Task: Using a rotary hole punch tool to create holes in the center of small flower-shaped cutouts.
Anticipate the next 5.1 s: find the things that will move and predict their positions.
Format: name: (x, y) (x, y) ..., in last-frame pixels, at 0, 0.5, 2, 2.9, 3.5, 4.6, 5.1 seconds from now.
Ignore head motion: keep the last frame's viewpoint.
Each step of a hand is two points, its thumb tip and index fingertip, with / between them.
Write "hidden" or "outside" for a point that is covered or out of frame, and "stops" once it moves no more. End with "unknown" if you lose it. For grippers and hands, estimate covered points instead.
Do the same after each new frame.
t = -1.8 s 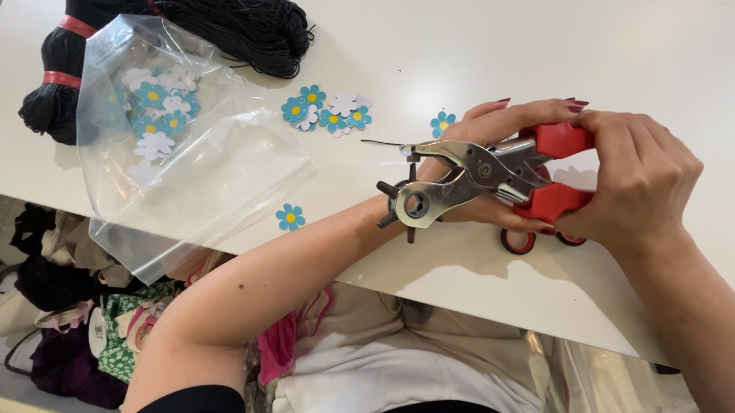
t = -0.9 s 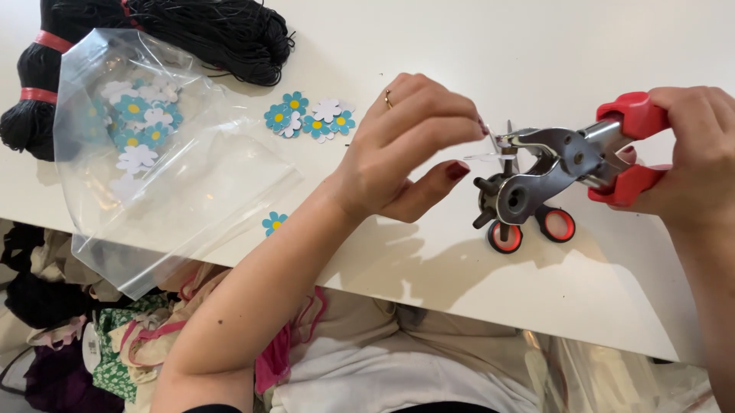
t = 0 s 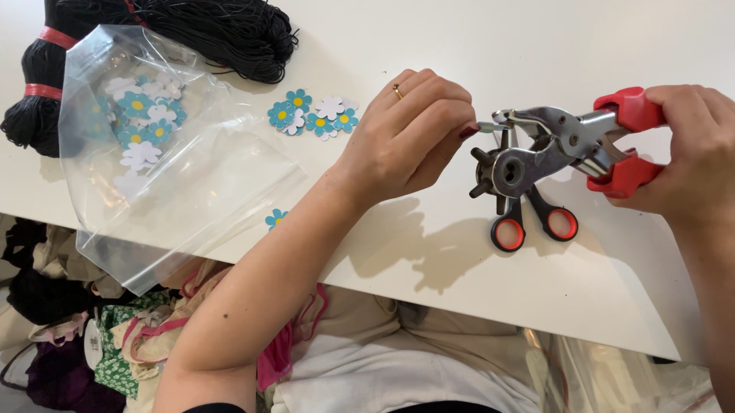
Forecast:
rotary hole punch with red handles: (571, 142) (568, 134) (561, 120) (596, 94) (592, 91) (546, 115) (541, 115)
blue flower cutout: (488, 127) (490, 121) (467, 93) (434, 119) stops
blue flower cutout: (330, 107) (330, 107) (330, 107) (329, 105) (329, 105) (449, 74) (454, 76)
left hand: (466, 116)/(465, 126) (468, 112)/(473, 119) (449, 91)/(445, 107) (383, 56)/(370, 51) (337, 118)/(321, 100) (442, 79)/(454, 39) (451, 79)/(442, 73)
right hand: (600, 153)/(637, 118) (594, 148)/(629, 109) (595, 139)/(660, 75) (634, 130)/(697, 59) (627, 129)/(687, 59) (587, 144)/(646, 82) (582, 149)/(643, 86)

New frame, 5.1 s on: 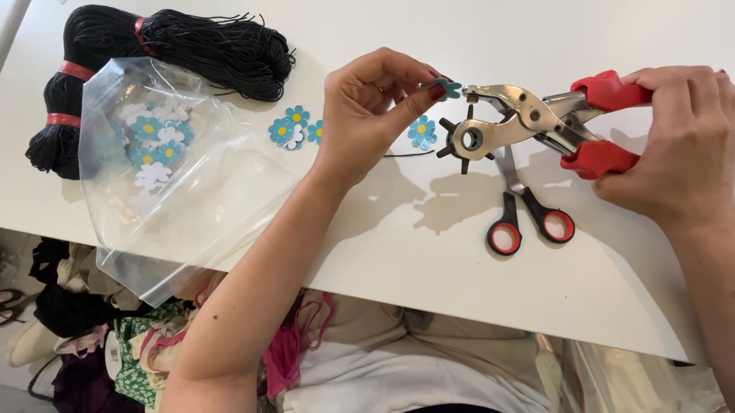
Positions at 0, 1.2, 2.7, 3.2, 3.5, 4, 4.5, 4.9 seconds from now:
blue flower cutout: (443, 87) (457, 101) stops
left hand: (440, 91)/(430, 85) (448, 108)/(448, 105) (451, 109)/(443, 110) stops
right hand: (580, 150)/(637, 85) (579, 150)/(636, 86) (579, 153)/(635, 86) (581, 155)/(631, 91) (580, 155)/(632, 91) (580, 154)/(628, 94) (583, 156)/(625, 97) (586, 157)/(622, 99)

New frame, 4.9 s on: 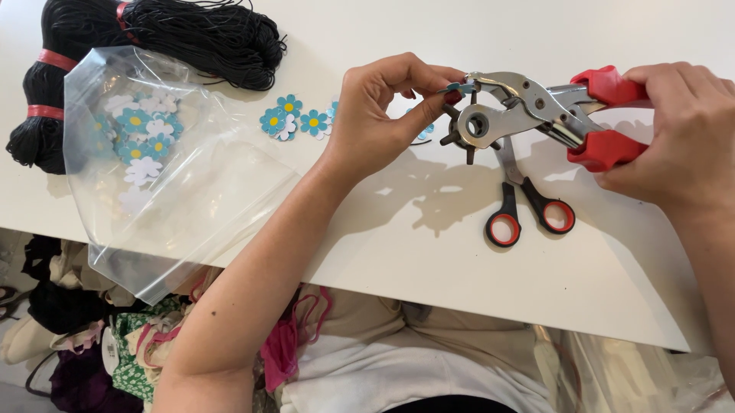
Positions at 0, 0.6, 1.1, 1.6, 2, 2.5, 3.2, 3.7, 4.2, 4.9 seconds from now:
rotary hole punch with red handles: (541, 107) (541, 107) (544, 107) (543, 109) (544, 100) (572, 79) (576, 75) (575, 59) (585, 78) (544, 97)
blue flower cutout: (458, 87) (459, 87) (463, 88) (468, 89) (464, 84) (434, 85) (408, 125) stops
blue flower cutout: (314, 123) (314, 123) (314, 123) (314, 123) (314, 123) (314, 123) (314, 116) (301, 109) (316, 99) (460, 51)
left hand: (447, 97)/(443, 100) (453, 97)/(446, 97) (456, 93)/(448, 97) (457, 94)/(449, 99) (455, 90)/(447, 95) (421, 87)/(428, 80) (336, 130)/(313, 105) (321, 111)/(305, 112) (315, 90)/(315, 100) (444, 59)/(441, 54)
right hand: (587, 146)/(625, 85) (587, 143)/(617, 94) (586, 143)/(623, 93) (597, 139)/(624, 95) (587, 131)/(640, 69) (614, 122)/(671, 39) (609, 111)/(681, 40) (613, 111)/(661, 32) (614, 127)/(667, 58) (610, 148)/(646, 72)

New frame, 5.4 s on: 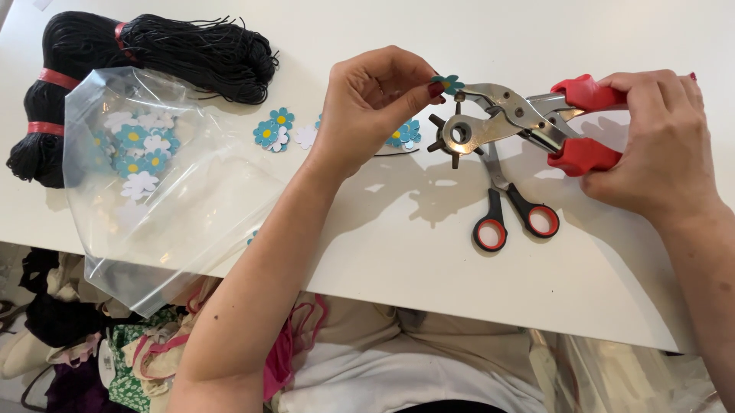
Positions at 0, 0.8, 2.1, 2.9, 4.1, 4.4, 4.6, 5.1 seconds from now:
rotary hole punch with red handles: (521, 115) (522, 113) (528, 113) (528, 116) (546, 106) (545, 106) (542, 107) (532, 115)
blue flower cutout: (447, 85) (451, 91) (455, 91) (455, 95) (473, 81) (472, 82) (469, 85) (460, 98)
left hand: (439, 92)/(436, 86) (442, 94)/(426, 101) (449, 95)/(426, 105) (450, 96)/(427, 106) (329, 20)/(347, 12) (393, 51)/(397, 38) (424, 74)/(430, 65) (443, 100)/(446, 102)
right hand: (592, 163)/(609, 89) (593, 163)/(610, 88) (575, 158)/(608, 94) (575, 157)/(603, 101) (589, 151)/(615, 101) (588, 150)/(613, 99) (590, 152)/(611, 102) (574, 152)/(604, 108)

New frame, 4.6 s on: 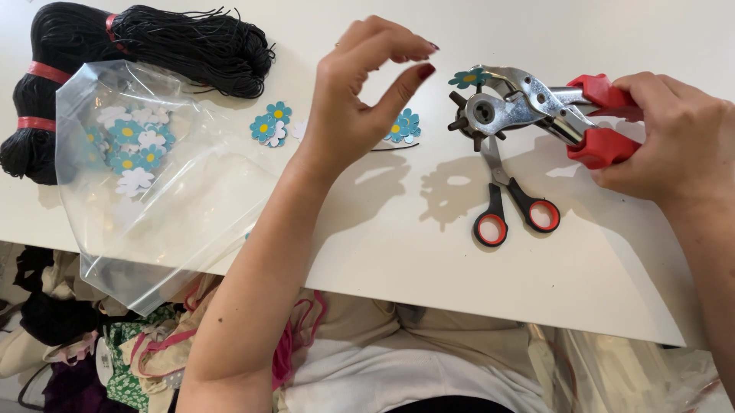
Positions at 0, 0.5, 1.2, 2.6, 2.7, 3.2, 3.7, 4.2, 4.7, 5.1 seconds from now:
rotary hole punch with red handles: (542, 101) (532, 109) (528, 106) (555, 86) (554, 86) (551, 89) (535, 102) (528, 108) stops
blue flower cutout: (469, 78) (460, 91) (453, 90) (399, 97) stops
blue flower cutout: (324, 116) (324, 116) (324, 116) (337, 117) (335, 114) (315, 100) (375, 62) (445, 95) (453, 97) (454, 100)
left hand: (425, 66)/(431, 56) (444, 93)/(447, 94) (435, 90)/(438, 97) (332, 120)/(319, 109) (320, 106)/(316, 110) (293, 89)/(309, 82) (363, 70)/(384, 48) (434, 99)/(425, 104) (429, 111)/(425, 113) (441, 106)/(439, 113)
right hand: (590, 146)/(612, 95) (574, 146)/(605, 101) (581, 146)/(613, 81) (594, 127)/(657, 51) (597, 127)/(657, 53) (596, 127)/(649, 58) (582, 129)/(640, 66) (572, 140)/(625, 77) stops

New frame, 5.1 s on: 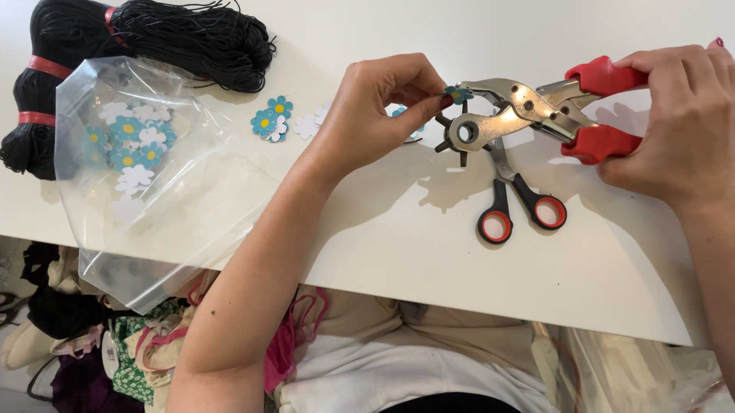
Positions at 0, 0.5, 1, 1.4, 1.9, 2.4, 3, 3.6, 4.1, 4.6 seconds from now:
rotary hole punch with red handles: (531, 107) (531, 107) (532, 109) (533, 110) (534, 109) (533, 109) (545, 102) stops
left hand: (444, 101)/(442, 108) (434, 108)/(431, 115) (437, 109)/(434, 117) (437, 109)/(435, 117) (438, 109)/(436, 117) (436, 107)/(436, 114) (377, 38)/(402, 16) (362, 30)/(376, 17) (441, 92)/(442, 94) (438, 94)/(440, 100)
right hand: (583, 139)/(631, 71) (575, 143)/(628, 73) (574, 145)/(627, 73) (576, 143)/(623, 77) (583, 143)/(622, 79) (576, 144)/(613, 92) (594, 138)/(621, 85) stops

